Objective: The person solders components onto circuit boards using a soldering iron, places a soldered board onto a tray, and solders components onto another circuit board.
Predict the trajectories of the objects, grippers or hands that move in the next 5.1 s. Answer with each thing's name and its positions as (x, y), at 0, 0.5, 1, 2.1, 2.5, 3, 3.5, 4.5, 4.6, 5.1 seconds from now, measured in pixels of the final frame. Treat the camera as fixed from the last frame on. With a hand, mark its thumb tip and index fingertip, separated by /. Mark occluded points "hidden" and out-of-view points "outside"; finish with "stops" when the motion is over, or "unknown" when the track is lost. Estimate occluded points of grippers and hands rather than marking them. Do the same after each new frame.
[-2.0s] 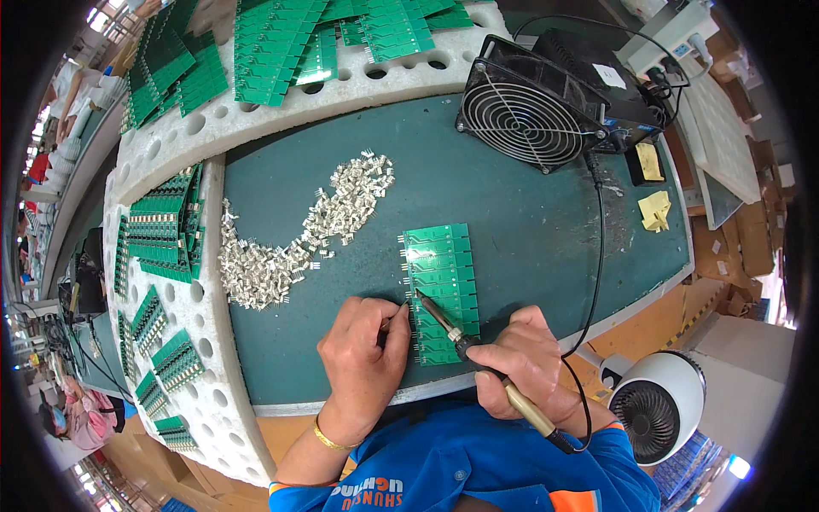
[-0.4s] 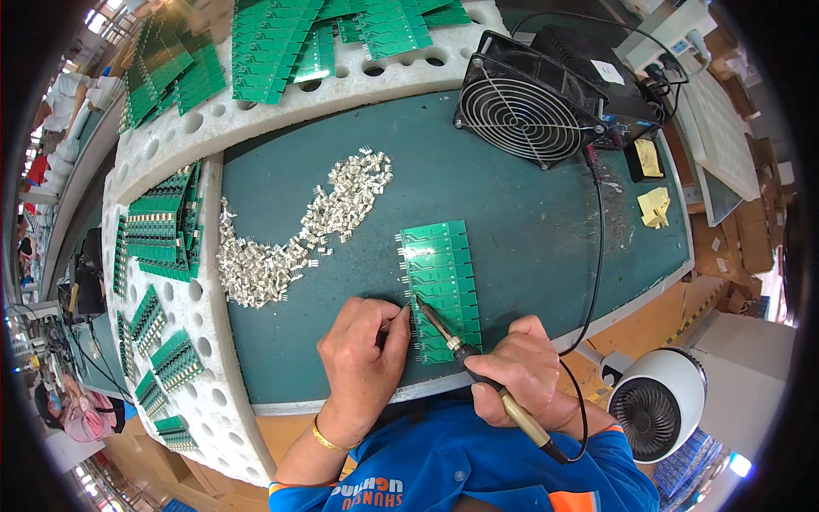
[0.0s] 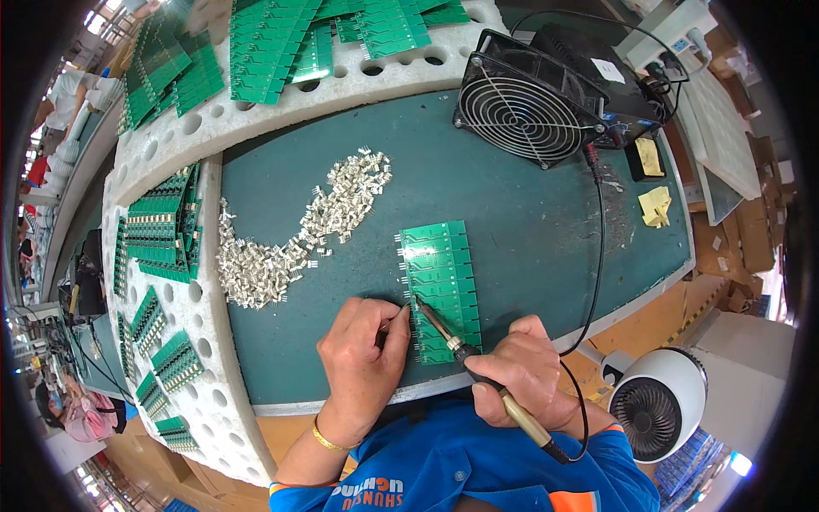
thin solder wire: (408, 305) (401, 305) (392, 313) (406, 321) (408, 317) (409, 320) (410, 321) (402, 324) (402, 324) (411, 321)
left hand: (401, 311)/(394, 316) (396, 311)/(387, 318) (381, 325)/(378, 323) (397, 332)/(397, 333) stops
right hand: (468, 384)/(471, 359) (472, 386)/(476, 365) (480, 379)/(483, 363) (475, 377)/(477, 362) (476, 379)/(476, 361) (474, 382)/(475, 365) (472, 390)/(474, 370) (477, 391)/(481, 375) (476, 392)/(481, 374) (469, 391)/(474, 372)

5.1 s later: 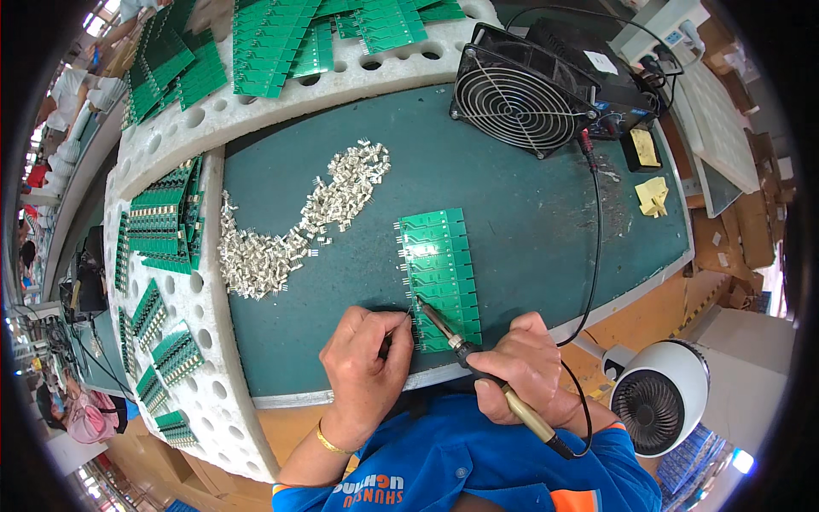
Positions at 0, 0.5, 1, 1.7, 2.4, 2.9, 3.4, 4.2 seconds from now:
soldering iron: (491, 375) (493, 375) (501, 377) (494, 376) (494, 376) (492, 378) (491, 386) (485, 393)
thin solder wire: (411, 310) (412, 308) (390, 321) (406, 319) stops
left hand: (400, 320)/(399, 321) (401, 317)/(401, 318) (385, 328)/(381, 332) (402, 322)/(398, 326) stops
right hand: (470, 379)/(474, 358) (471, 379)/(474, 358) (482, 384)/(486, 364) (474, 380)/(478, 362) (473, 380)/(476, 362) (471, 384)/(475, 364) (470, 391)/(472, 371) (464, 397)/(467, 376)

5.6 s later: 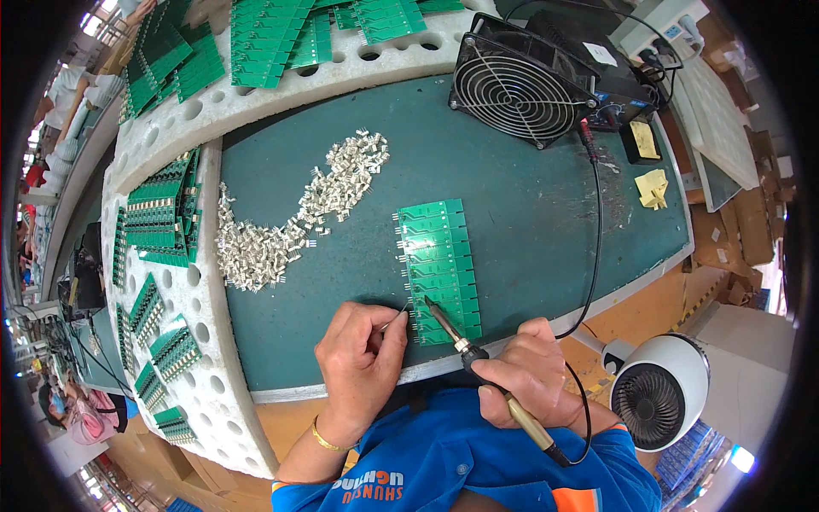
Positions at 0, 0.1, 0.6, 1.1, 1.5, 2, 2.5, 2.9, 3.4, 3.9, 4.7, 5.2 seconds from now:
soldering iron: (494, 380) (495, 380) (498, 381) (504, 384) (500, 382) (498, 380) (498, 379) (498, 379) (497, 378) (497, 382) (488, 395) (487, 398)
right hand: (475, 384)/(476, 364) (475, 384)/(477, 364) (479, 386)/(481, 368) (483, 385)/(486, 370) (480, 382)/(482, 368) (478, 382)/(480, 366) (478, 382)/(480, 365) (478, 383)/(480, 365) (478, 381)/(480, 365) (477, 386)/(480, 368) (467, 403)/(474, 376) (462, 404)/(471, 380)

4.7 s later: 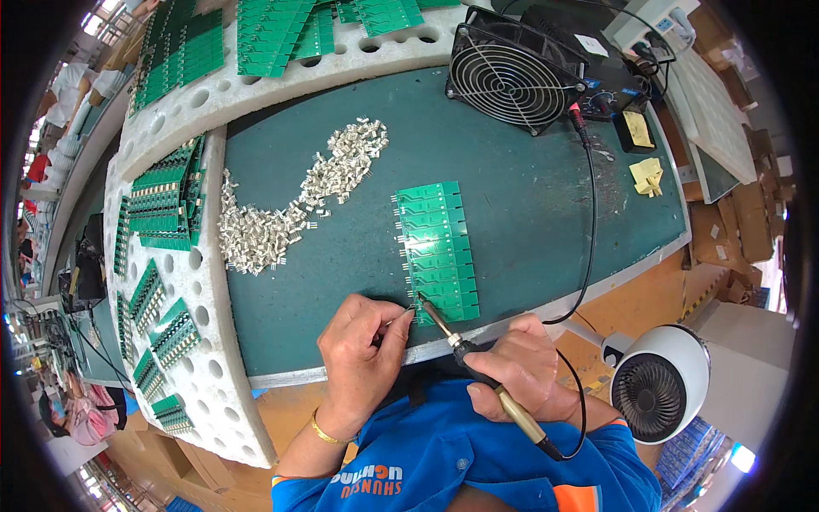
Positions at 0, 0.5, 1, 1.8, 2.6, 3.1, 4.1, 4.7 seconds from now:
soldering iron: (486, 376) (485, 379) (483, 382) (495, 363) (496, 359) (510, 360) (499, 369) (498, 370)
thin solder wire: (408, 308) (409, 307) (409, 308) (385, 314) (386, 310) (389, 317) (402, 320) (403, 321)
left hand: (404, 313)/(399, 315) (405, 313)/(400, 313) (405, 311)/(400, 313) (381, 318)/(373, 322) (384, 318)/(371, 323) (382, 325)/(369, 330) (398, 324)/(391, 329) (400, 327)/(391, 330)
right hand: (465, 385)/(472, 357) (460, 387)/(468, 361) (461, 386)/(467, 363) (472, 371)/(476, 349) (482, 359)/(478, 345) (497, 364)/(496, 347) (483, 371)/(480, 357) (481, 371)/(479, 355)

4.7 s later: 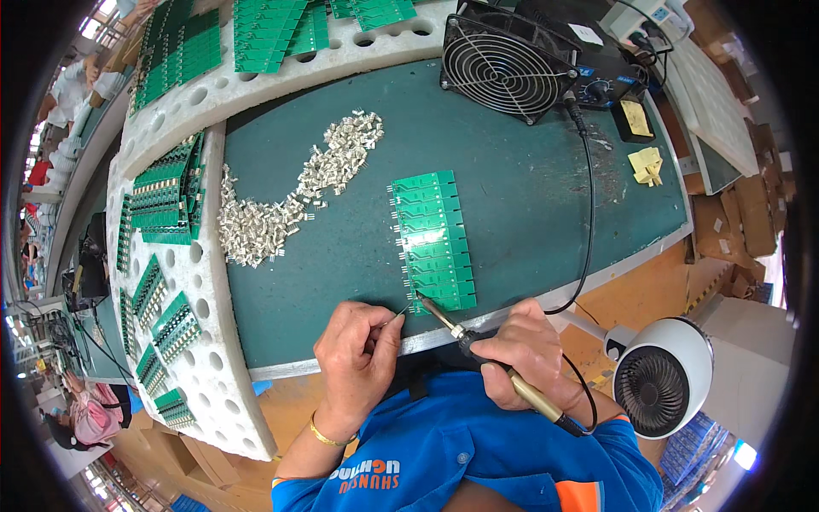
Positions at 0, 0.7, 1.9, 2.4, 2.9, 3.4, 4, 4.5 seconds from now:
soldering iron: (495, 360) (495, 360) (488, 375) (487, 377) (484, 379) (490, 376) (482, 377) (493, 375)
thin solder wire: (401, 311) (403, 309) (407, 309) (406, 309) (407, 307) (401, 312) (398, 312) (381, 315)
left hand: (398, 318)/(389, 321) (398, 314)/(391, 317) (403, 314)/(396, 316) (402, 312)/(395, 316) (403, 312)/(396, 314) (398, 318)/(389, 321) (396, 316)/(382, 321) (380, 320)/(366, 326)
right hand: (479, 361)/(476, 345) (479, 362)/(476, 347) (468, 380)/(471, 359) (462, 390)/(472, 360) (454, 397)/(467, 362) (465, 385)/(473, 360) (458, 385)/(466, 362) (471, 383)/(477, 362)

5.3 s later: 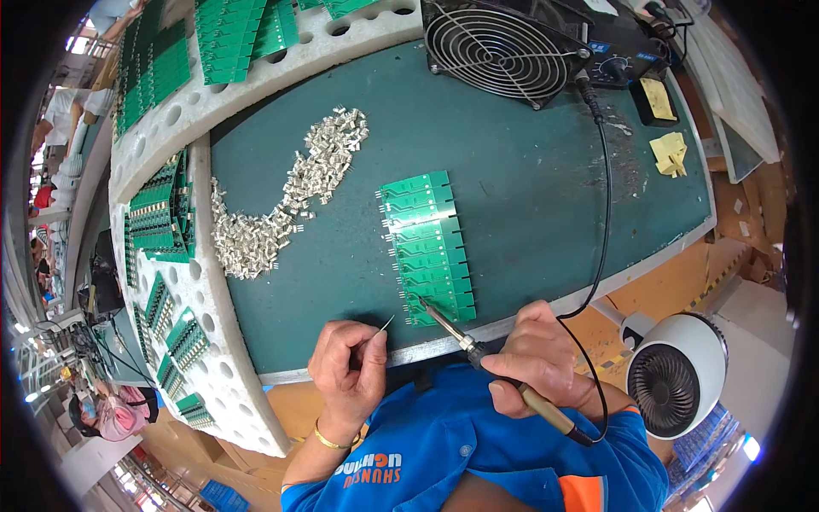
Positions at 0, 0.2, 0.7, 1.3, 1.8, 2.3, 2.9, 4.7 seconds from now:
soldering iron: (503, 371) (501, 371) (497, 368) (507, 377) (500, 384) (499, 383) (492, 388) (482, 400)
thin solder wire: (385, 325) (390, 322) (392, 321) (396, 323) (404, 324) (407, 321) (409, 323) hidden
left hand: (380, 330)/(371, 335) (387, 329)/(375, 334) (388, 329)/(377, 334) (390, 331)/(379, 335) (400, 331)/(391, 331) (401, 329)/(397, 327) (405, 328)/(401, 328) unknown
right hand: (482, 378)/(485, 362) (480, 376)/(481, 362) (481, 368)/(478, 360) (491, 378)/(490, 369) (482, 383)/(481, 374) (480, 381)/(479, 371) (472, 389)/(474, 375) (459, 405)/(466, 388)

